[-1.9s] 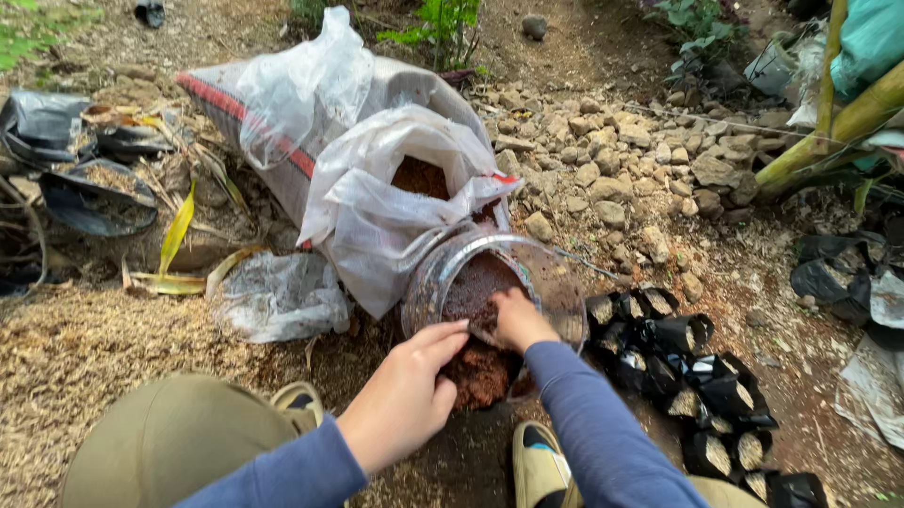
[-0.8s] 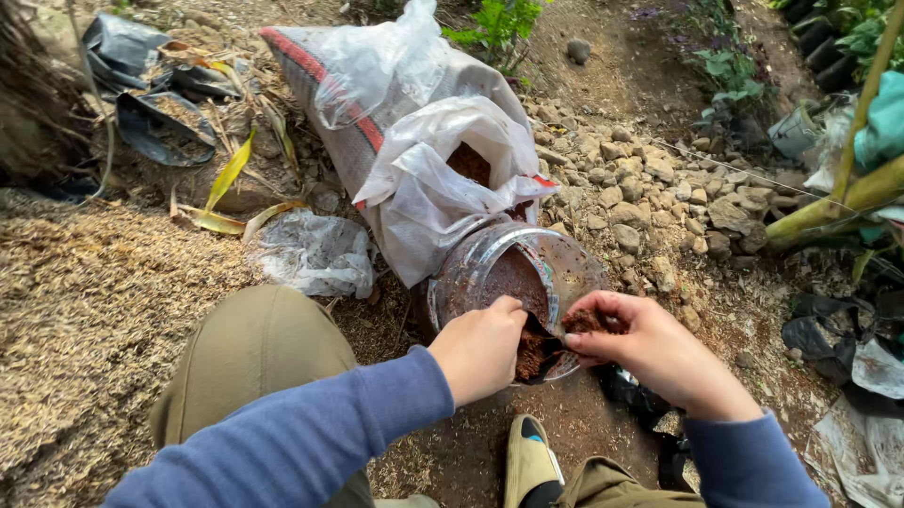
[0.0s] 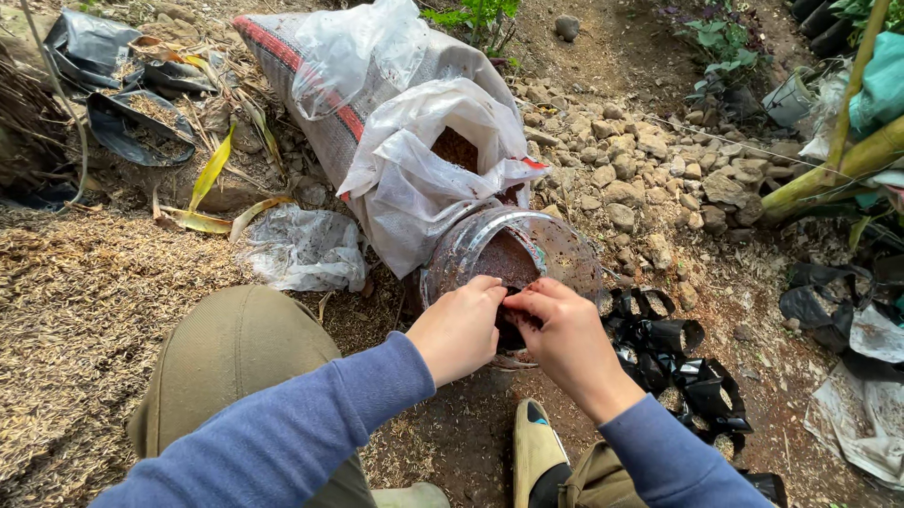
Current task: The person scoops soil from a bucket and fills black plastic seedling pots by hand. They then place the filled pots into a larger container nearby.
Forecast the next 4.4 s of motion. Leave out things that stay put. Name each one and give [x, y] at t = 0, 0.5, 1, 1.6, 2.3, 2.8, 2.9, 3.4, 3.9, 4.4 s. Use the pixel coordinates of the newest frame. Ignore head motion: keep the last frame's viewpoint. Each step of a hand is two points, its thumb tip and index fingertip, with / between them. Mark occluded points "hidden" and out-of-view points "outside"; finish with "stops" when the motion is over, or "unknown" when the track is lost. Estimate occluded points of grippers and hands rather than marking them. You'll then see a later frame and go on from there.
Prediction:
left hand: [488, 328]/[499, 296] [483, 322]/[496, 293] [500, 328]/[491, 272] [501, 314]/[491, 287] [500, 324]/[500, 286] [501, 328]/[503, 293] [502, 328]/[503, 293] [510, 330]/[500, 288] [506, 337]/[502, 290] [496, 301]/[487, 281]
right hand: [514, 319]/[508, 301] [517, 314]/[527, 301] [511, 319]/[511, 311] [516, 325]/[514, 312] [520, 341]/[528, 294] [533, 362]/[553, 279] [534, 361]/[553, 278] [522, 340]/[524, 324] [518, 325]/[523, 330] [520, 318]/[530, 317]

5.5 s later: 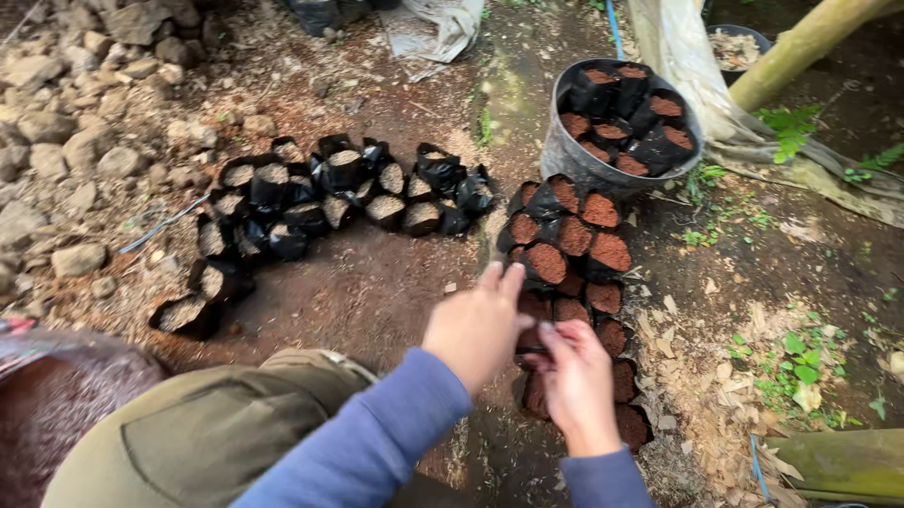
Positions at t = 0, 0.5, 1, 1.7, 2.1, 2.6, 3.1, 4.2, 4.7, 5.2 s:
black plastic seedling pot: [534, 322] [583, 284] [583, 284] hidden hidden hidden hidden hidden hidden hidden
left hand: [523, 319]/[509, 274] [543, 363]/[563, 295] [536, 360]/[553, 278] outside outside outside outside outside [7, 494]/outside outside
right hand: [550, 330]/[554, 333] [597, 302]/[606, 309] [608, 284]/[608, 287] outside outside outside outside [31, 405]/[8, 396] [205, 302]/[227, 314] [200, 301]/[217, 320]

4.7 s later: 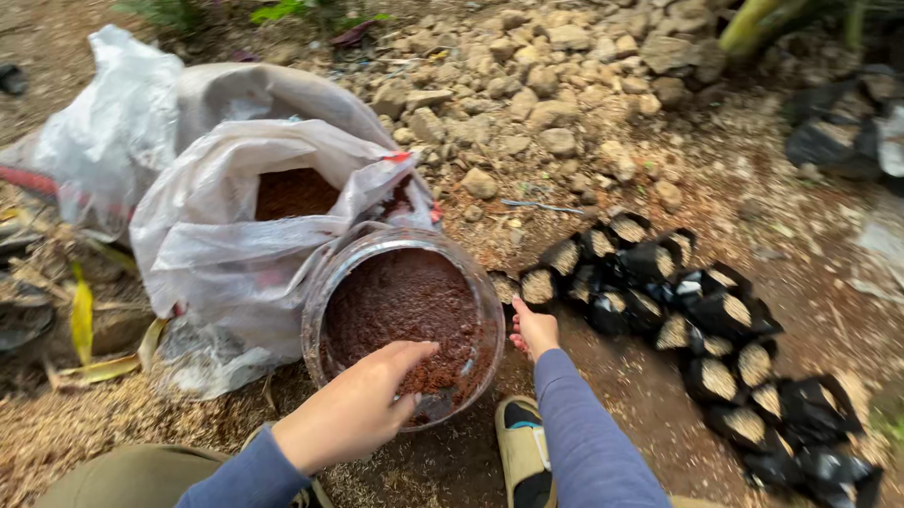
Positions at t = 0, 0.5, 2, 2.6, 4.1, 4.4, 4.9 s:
black plastic seedling pot: [503, 291] hidden [414, 373] [380, 418] [382, 401] [379, 407] [387, 395]
left hand: [408, 403]/[429, 346] [372, 407]/[392, 349] [292, 452]/[308, 421] [279, 450]/[297, 410] [290, 445]/[312, 392] [286, 450]/[308, 391] [294, 451]/[314, 386]
right hand: [515, 300]/[516, 321] [511, 294]/[504, 315] [394, 366]/[398, 369] [406, 292]/[411, 263] [437, 327]/[426, 303] [441, 366]/[435, 326] [428, 359]/[435, 345]

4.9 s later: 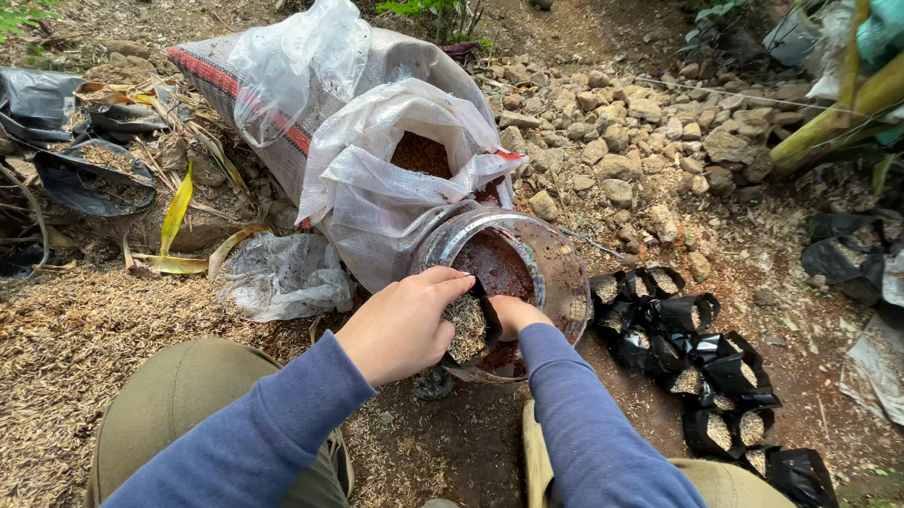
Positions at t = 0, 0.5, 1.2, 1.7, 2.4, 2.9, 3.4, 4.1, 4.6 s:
black plastic seedling pot: [470, 329] [495, 324] [487, 325] [488, 322] [486, 322] [489, 316] [482, 309] [484, 309] [492, 314]
left hand: [445, 321]/[467, 280] [469, 322]/[488, 284] [467, 316]/[477, 282] [465, 318]/[478, 281] [461, 318]/[473, 279] [460, 317]/[472, 278] [450, 309]/[461, 267] [447, 310]/[466, 267] [461, 314]/[474, 272]
right hand: [476, 328]/[480, 321] [540, 288]/[528, 272] [493, 313]/[480, 287] [494, 319]/[480, 285] [506, 317]/[488, 302] [495, 305]/[516, 275] [532, 263]/[525, 271] [494, 291]/[492, 289] [544, 273]/[533, 254]

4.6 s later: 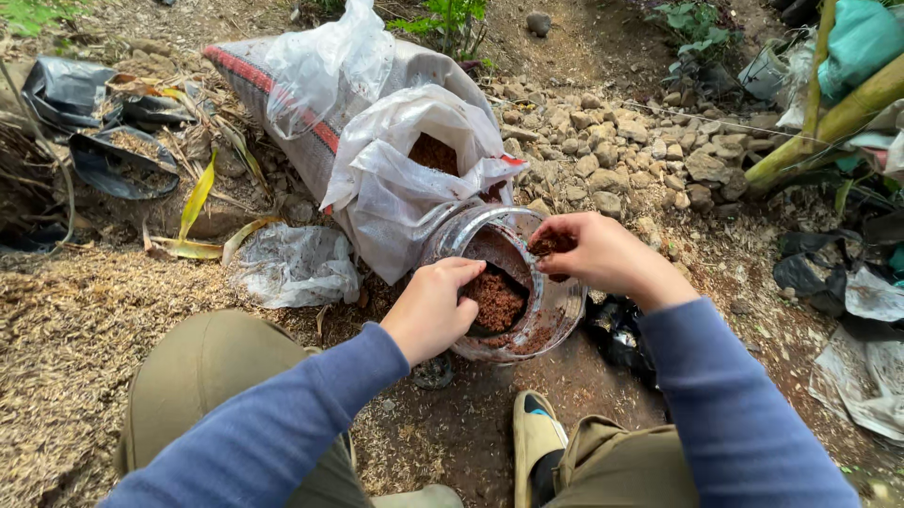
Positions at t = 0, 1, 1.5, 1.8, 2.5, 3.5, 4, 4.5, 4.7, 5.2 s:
black plastic seedling pot: [494, 302] [492, 301] [483, 298] stops
left hand: [466, 300]/[480, 264] [467, 296]/[478, 261] [461, 294]/[471, 257] [460, 294]/[469, 260] [473, 283]/[458, 265] [473, 288]/[456, 264] [469, 290]/[456, 264] [462, 282]/[459, 266] [460, 286]/[459, 270] [463, 284]/[462, 258]
right hand: [541, 269]/[532, 253] [505, 282]/[492, 282] [490, 291]/[488, 271] [473, 294]/[485, 276] [475, 321]/[489, 288] [487, 283]/[489, 285] [487, 291]/[496, 284] [523, 269]/[523, 272] [507, 281]/[501, 267] [486, 309]/[477, 300]

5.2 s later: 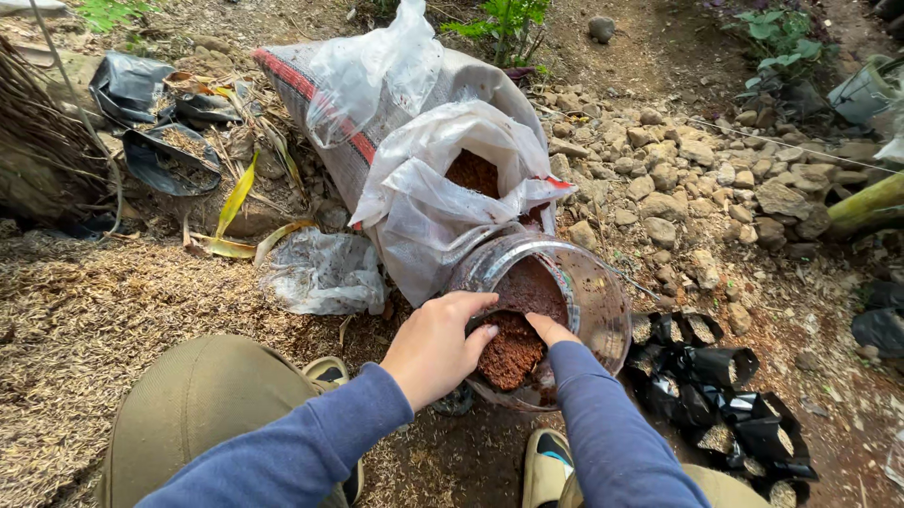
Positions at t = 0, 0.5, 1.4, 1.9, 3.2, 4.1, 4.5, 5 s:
black plastic seedling pot: [507, 350] [515, 345] [500, 358] [491, 359] [502, 357] [506, 356] [508, 361] [505, 355]
left hand: [491, 330]/[491, 300] [500, 326]/[502, 309] [489, 322]/[493, 310] [488, 321]/[494, 309] [495, 355]/[490, 309] [489, 362]/[485, 302] [507, 357]/[483, 308] [499, 337]/[480, 324]
right hand: [516, 336]/[508, 325] [573, 342]/[563, 309] [519, 341]/[511, 322] [497, 359]/[492, 342] [517, 339]/[508, 324] [530, 338]/[534, 316] [513, 344]/[522, 327] [499, 374]/[517, 339]

